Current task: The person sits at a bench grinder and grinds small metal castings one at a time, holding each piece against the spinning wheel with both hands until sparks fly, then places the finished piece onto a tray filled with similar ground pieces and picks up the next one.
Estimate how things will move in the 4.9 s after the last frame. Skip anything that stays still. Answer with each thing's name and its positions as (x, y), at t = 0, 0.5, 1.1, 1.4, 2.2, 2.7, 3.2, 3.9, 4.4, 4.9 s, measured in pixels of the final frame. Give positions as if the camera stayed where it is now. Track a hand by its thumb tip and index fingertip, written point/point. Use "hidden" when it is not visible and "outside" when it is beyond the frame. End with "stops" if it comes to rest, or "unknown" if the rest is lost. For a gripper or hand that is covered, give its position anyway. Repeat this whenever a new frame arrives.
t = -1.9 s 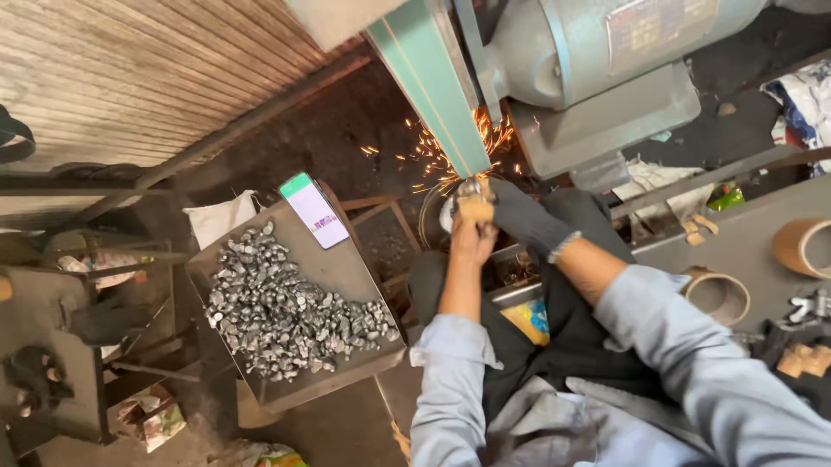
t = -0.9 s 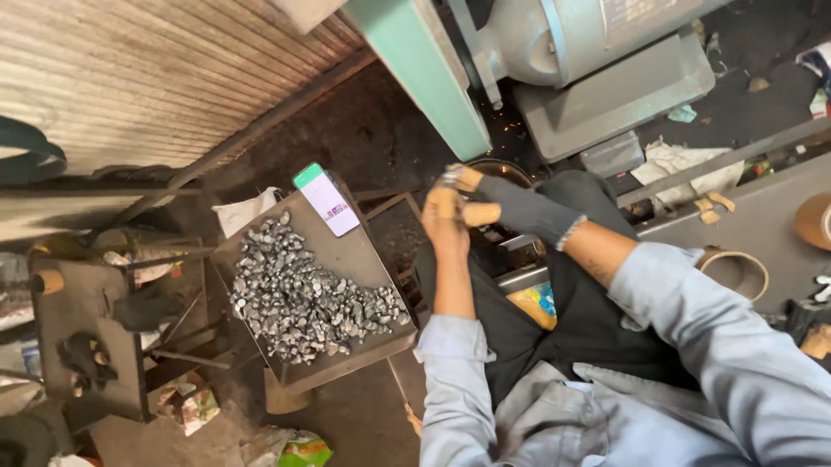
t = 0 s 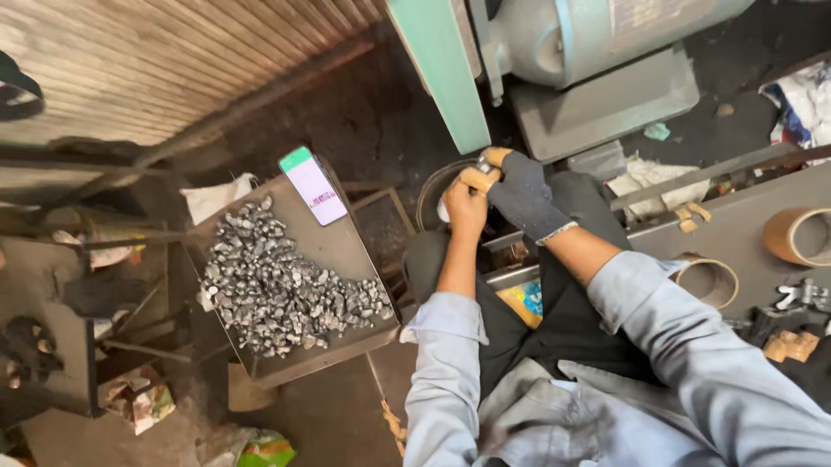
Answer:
small metal casting: (483, 165) (460, 157) hidden hidden hidden hidden hidden hidden hidden hidden
small metal casting: hidden hidden hidden hidden (516, 247) (520, 231) (479, 162) (489, 191) (473, 176) (477, 156)
left hand: (488, 175)/(483, 168) (452, 152)/(451, 143) (380, 279)/(368, 258) (374, 267)/(363, 255) (523, 249)/(533, 245) (513, 226)/(528, 235) (471, 162)/(479, 174) (484, 190)/(468, 172) (478, 184)/(471, 178) (494, 171)/(493, 170)
right hand: (472, 171)/(483, 163) (460, 174)/(456, 172) (461, 243)/(461, 214) (458, 250)/(457, 224) (522, 233)/(503, 215) (508, 211)/(482, 196) (464, 175)/(467, 167) (493, 174)/(477, 180) (472, 194)/(463, 188) (473, 160)/(474, 161)

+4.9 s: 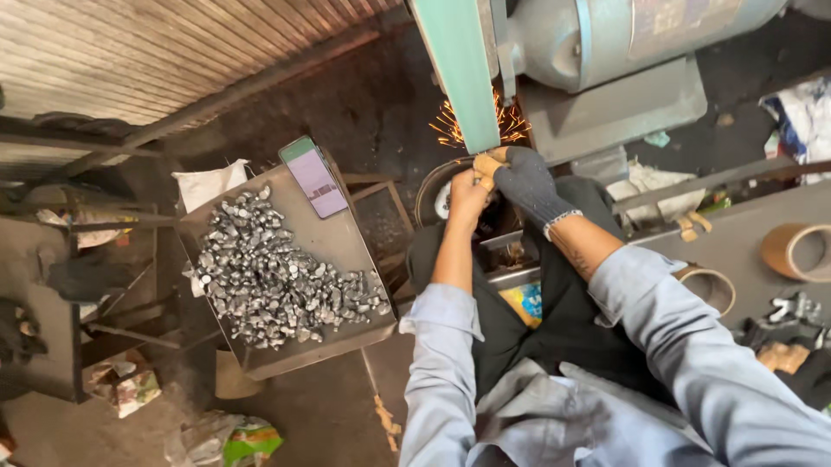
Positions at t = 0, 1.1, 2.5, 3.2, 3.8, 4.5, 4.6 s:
small metal casting: (483, 158) (455, 171) hidden hidden hidden hidden hidden
small metal casting: hidden hidden (489, 164) (509, 233) (508, 252) hidden hidden
left hand: (498, 174)/(496, 172) (430, 166)/(402, 151) (495, 183)/(508, 184) (508, 232)/(503, 236) (521, 272)/(514, 270) (525, 292)/(518, 290) (522, 287)/(514, 286)
right hand: (480, 163)/(480, 163) (471, 182)/(455, 175) (493, 196)/(483, 186) (507, 251)/(499, 220) (516, 255)/(519, 242) (507, 281)/(505, 268) (502, 279)/(499, 266)

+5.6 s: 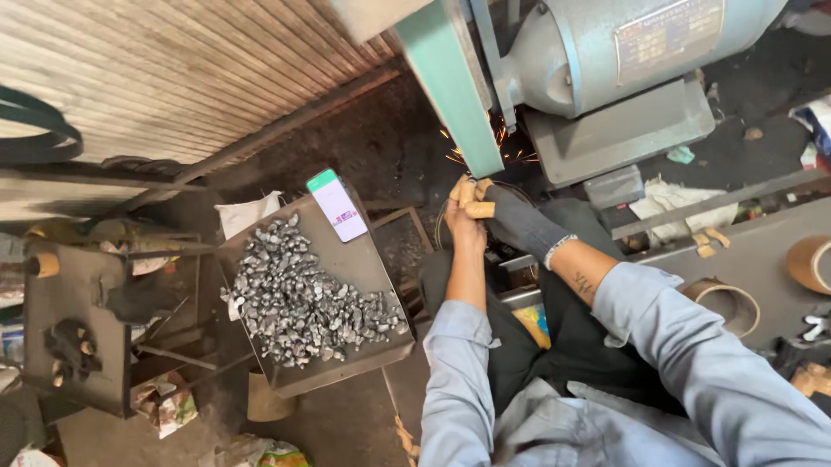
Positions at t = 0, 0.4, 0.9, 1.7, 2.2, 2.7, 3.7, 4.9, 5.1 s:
small metal casting: (473, 182) (505, 212) (501, 182) (479, 181) hidden hidden hidden hidden hidden
small metal casting: hidden hidden hidden hidden hidden (503, 227) (508, 185) (504, 171) (499, 168)
left hand: (463, 186)/(462, 176) (514, 212)/(506, 205) (513, 198)/(511, 194) (470, 170)/(472, 163) (399, 282)/(386, 258) (506, 254)/(495, 235) (512, 226)/(515, 223) (520, 199)/(518, 191) (514, 183)/(514, 191)
right hand: (467, 206)/(466, 198) (501, 217)/(500, 210) (495, 190)/(497, 190) (475, 196)/(464, 194) (475, 258)/(475, 235) (504, 233)/(491, 235) (506, 238)/(501, 200) (505, 190)/(501, 197) (494, 178)/(496, 186)

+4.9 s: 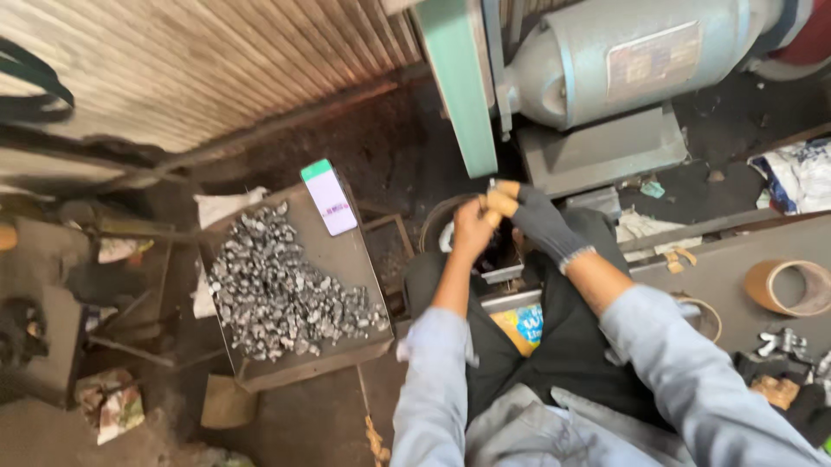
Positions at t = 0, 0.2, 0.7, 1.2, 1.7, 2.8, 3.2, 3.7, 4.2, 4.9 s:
small metal casting: (492, 185) (487, 184) (494, 192) (469, 188) hidden hidden hidden hidden hidden hidden
small metal casting: hidden hidden hidden hidden hidden (503, 223) (504, 217) (483, 196) (494, 225) (483, 219)
left hand: (505, 214)/(504, 207) (500, 199)/(499, 207) (492, 210)/(489, 199) (458, 175)/(459, 170) (378, 283)/(370, 268) (499, 244)/(507, 237) (503, 228)/(512, 233) (475, 205)/(483, 201) (488, 233)/(475, 216) (497, 225)/(488, 217)
right hand: (493, 202)/(489, 209) (483, 191)/(484, 200) (485, 199)/(489, 197) (467, 195)/(457, 190) (476, 256)/(482, 231) (515, 235)/(508, 213) (508, 230)/(489, 226) (473, 213)/(473, 207) (498, 224)/(490, 225) (487, 225)/(484, 219)

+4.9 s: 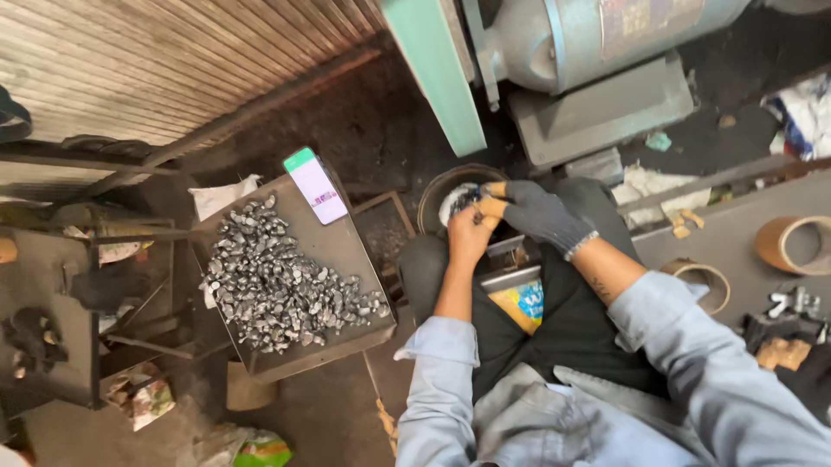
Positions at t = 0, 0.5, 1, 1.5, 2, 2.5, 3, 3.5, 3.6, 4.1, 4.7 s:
small metal casting: (476, 195) (483, 159) (479, 175) (444, 163) hidden hidden hidden hidden hidden hidden hidden
small metal casting: hidden hidden hidden hidden hidden (487, 217) (489, 167) (485, 175) (492, 166) (492, 223) (512, 201)
left hand: (493, 199)/(483, 190) (495, 179)/(496, 173) (478, 181)/(482, 168) (436, 165)/(429, 151) (363, 276)/(354, 263) (482, 215)/(460, 196) (491, 180)/(508, 181) (493, 188)/(499, 188) (502, 210)/(505, 210) (360, 171)/(315, 158) (527, 222)/(503, 195)
right hand: (481, 202)/(478, 195) (473, 168)/(479, 167) (483, 175)/(474, 175) (453, 182)/(440, 178) (453, 239)/(457, 217) (485, 204)/(480, 205) (487, 193)/(476, 180) (479, 202)/(472, 174) (492, 221)/(484, 179) (490, 248)/(488, 230) (516, 184)/(503, 193)

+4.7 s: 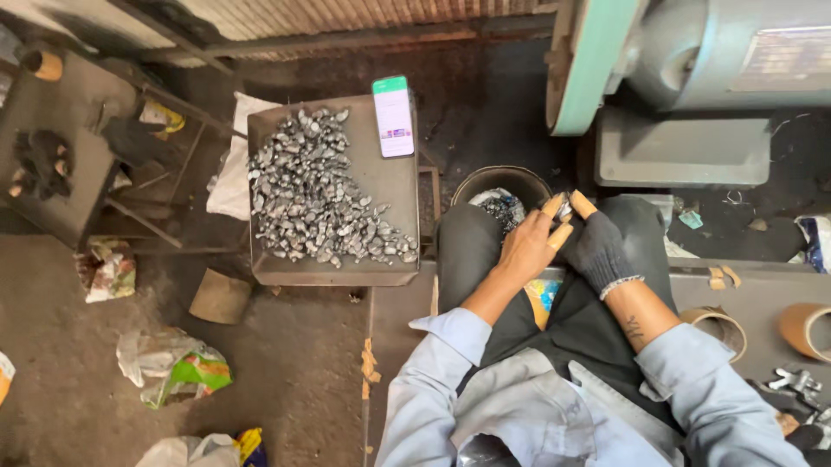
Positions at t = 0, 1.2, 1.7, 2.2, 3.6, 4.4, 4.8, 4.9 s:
small metal casting: (564, 208) (564, 158) (565, 156) (548, 152) hidden hidden hidden hidden
small metal casting: hidden hidden hidden hidden (532, 210) (545, 163) (553, 186) (553, 185)
left hand: (571, 230)/(559, 198) (568, 190)/(567, 182) (569, 176)/(560, 168) (544, 148)/(543, 141) (543, 209)/(531, 184) (531, 170)/(537, 171) (537, 204)/(534, 191) (542, 200)/(535, 179)
right hand: (573, 194)/(556, 198) (563, 170)/(557, 175) (553, 156)/(567, 152) (551, 160)/(541, 157) (545, 220)/(553, 200) (531, 168)/(534, 177) (552, 197)/(559, 180) (555, 183)/(549, 182)

